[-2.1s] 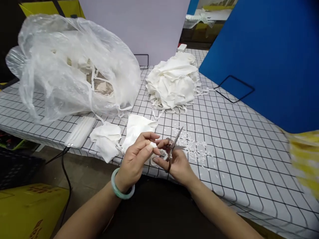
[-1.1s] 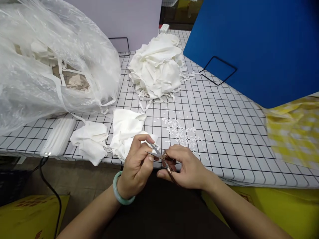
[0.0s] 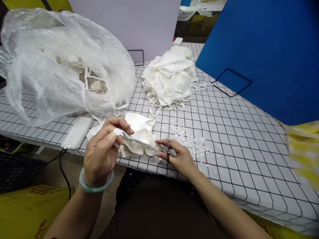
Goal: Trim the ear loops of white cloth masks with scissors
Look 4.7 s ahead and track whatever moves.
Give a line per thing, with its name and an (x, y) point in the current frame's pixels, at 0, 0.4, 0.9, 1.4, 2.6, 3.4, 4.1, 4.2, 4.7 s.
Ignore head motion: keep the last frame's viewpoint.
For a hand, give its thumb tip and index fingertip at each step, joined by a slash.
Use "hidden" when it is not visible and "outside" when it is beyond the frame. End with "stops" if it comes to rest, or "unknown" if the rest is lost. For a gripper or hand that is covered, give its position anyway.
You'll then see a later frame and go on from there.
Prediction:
metal scissors: (168, 151) (146, 132) (155, 144) (198, 54) (171, 121) (156, 126) (165, 152) stops
white cloth mask: (138, 141) (115, 130) (137, 152) (178, 54) hidden hidden hidden hidden hidden
white cloth mask: (140, 122) (140, 122) (140, 122) (140, 122) (147, 136) (146, 142) (148, 142) (147, 142) (148, 138)
left hand: (117, 135)/(125, 147) (43, 95)/(75, 104) (145, 129)/(142, 119) (142, 88)/(143, 88) (142, 133)/(138, 136) (145, 141)/(152, 147) (149, 144)/(155, 155) (150, 145)/(155, 155) (154, 147)/(160, 158)
right hand: (157, 153)/(158, 145) (138, 135)/(138, 131) (145, 141)/(143, 128) (181, 62)/(184, 66) (155, 130)/(157, 127) (144, 137)/(146, 134) (157, 167)/(172, 162) stops

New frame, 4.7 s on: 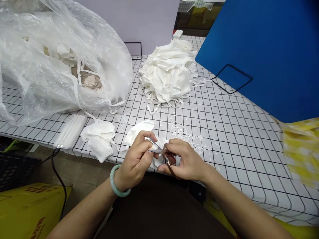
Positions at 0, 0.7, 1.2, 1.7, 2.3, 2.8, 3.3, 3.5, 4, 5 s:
metal scissors: (163, 153) (168, 154) (193, 150) (211, 129) (176, 133) (169, 119) (160, 134) (161, 144) (165, 151) (167, 155)
white cloth mask: (146, 138) (151, 137) (154, 136) (156, 139) (154, 150) (156, 153) (154, 161) (152, 161) (156, 156) (161, 155)
left hand: (152, 148)/(158, 159) (160, 149)/(165, 160) (176, 149)/(181, 158) (128, 137)/(131, 127) (148, 124)/(150, 123) (150, 138)/(152, 142) (152, 135)/(156, 141) (148, 133)/(154, 142) (154, 143)/(155, 154) (158, 151)/(162, 157)
right hand: (156, 167)/(173, 163) (160, 165)/(179, 165) (173, 162)/(174, 147) (179, 138)/(183, 136) (160, 142)/(162, 138) (154, 127)/(155, 123) (146, 142)/(151, 138) (148, 152)/(152, 146) (157, 165)/(171, 162) (158, 165)/(178, 166)

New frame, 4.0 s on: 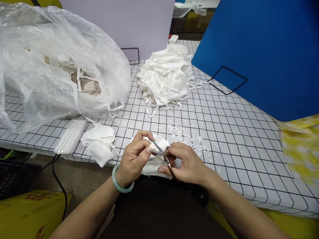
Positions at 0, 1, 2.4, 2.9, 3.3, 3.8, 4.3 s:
metal scissors: (164, 154) (167, 157) (166, 148) (149, 146) (158, 159) (159, 163) (171, 148)
white cloth mask: (155, 159) (159, 158) (145, 161) (137, 170) (147, 163) stops
left hand: (152, 147)/(154, 158) (157, 154)/(161, 160) (130, 148)/(132, 151) (128, 148)/(137, 159) (144, 157)/(148, 172) (149, 160)/(150, 177) (133, 151)/(136, 164)
right hand: (156, 168)/(170, 165) (158, 168)/(178, 169) (156, 153)/(161, 150) (134, 161)/(139, 154) (150, 175)/(168, 171) (153, 176)/(172, 174) (159, 157)/(168, 158)

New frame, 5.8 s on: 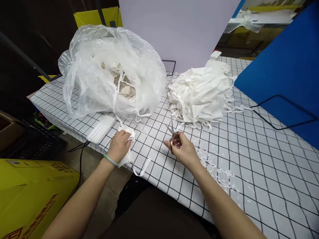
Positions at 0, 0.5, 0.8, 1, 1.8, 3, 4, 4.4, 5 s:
metal scissors: (173, 135) (185, 140) (183, 139) (172, 142) (168, 143) (182, 170) (204, 181) (212, 180) (174, 167)
white cloth mask: (127, 141) (164, 142) (169, 143) (165, 149) (166, 181) (182, 183) (185, 164) (172, 166) (157, 170)
left hand: (134, 138)/(135, 135) (153, 147)/(151, 149) (163, 143)/(163, 146) (163, 143)/(162, 146) (160, 142)/(167, 153) (171, 161)/(178, 169) (201, 170)/(204, 180) (151, 128)/(149, 136) (151, 154)/(149, 144)
right hand: (163, 141)/(173, 141) (179, 144)/(183, 142) (174, 142)/(178, 140) (168, 144)/(170, 139) (158, 153)/(161, 148) (173, 181)/(191, 187) (195, 184)/(214, 201) (197, 179)/(203, 175) (164, 169)/(168, 166)

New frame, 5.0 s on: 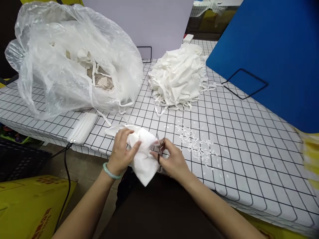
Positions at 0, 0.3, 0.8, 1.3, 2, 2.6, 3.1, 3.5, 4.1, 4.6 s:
metal scissors: (161, 149) (166, 138) (178, 157) (161, 145) (170, 156) (170, 156) (172, 158) (187, 158) (153, 157) (222, 28)
white cloth mask: (144, 154) (135, 149) (134, 137) (133, 137) (134, 136) (135, 136) (136, 136) (143, 137) (140, 143) (184, 44)
left hand: (138, 142)/(135, 132) (132, 134)/(133, 133) (155, 147)/(159, 153) (138, 149)/(145, 156) (154, 147)/(161, 157) (158, 150)/(165, 158) (161, 151)/(168, 159) (177, 151)/(181, 161) (134, 148)/(138, 148) (182, 60)/(183, 51)
right hand: (153, 153)/(156, 150) (163, 143)/(166, 142) (162, 156)/(170, 159) (146, 150)/(151, 148) (159, 168)/(176, 169) (160, 167)/(179, 170) (163, 165)/(183, 171) (179, 159)/(191, 171) (150, 159)/(152, 157) (201, 38)/(208, 40)

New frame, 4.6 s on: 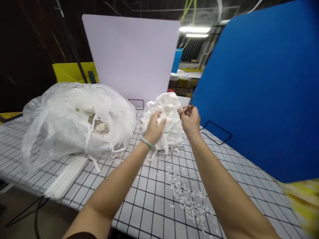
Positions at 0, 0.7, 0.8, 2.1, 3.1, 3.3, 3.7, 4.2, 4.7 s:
metal scissors: (189, 108) (129, 165) (133, 158) (144, 190) (166, 216) (173, 222) (173, 223) (173, 222) (188, 226)
white cloth mask: hidden (97, 130) (102, 148) (132, 197) (136, 196) (138, 194) (139, 193) (139, 193) (146, 194)
left hand: (166, 123)/(166, 117) (103, 134)/(107, 135) (122, 167)/(128, 172) (127, 198)/(127, 203) (154, 204)/(161, 215) (158, 207)/(165, 219) (161, 211)/(166, 222) (162, 212)/(167, 226) (178, 212)/(184, 224)
right hand: (177, 111)/(182, 112) (120, 172)/(128, 168) (124, 160)/(127, 164) (138, 196)/(143, 190) (162, 236)/(169, 227) outside/(176, 236) (166, 238)/outside (166, 238)/outside (180, 232)/outside

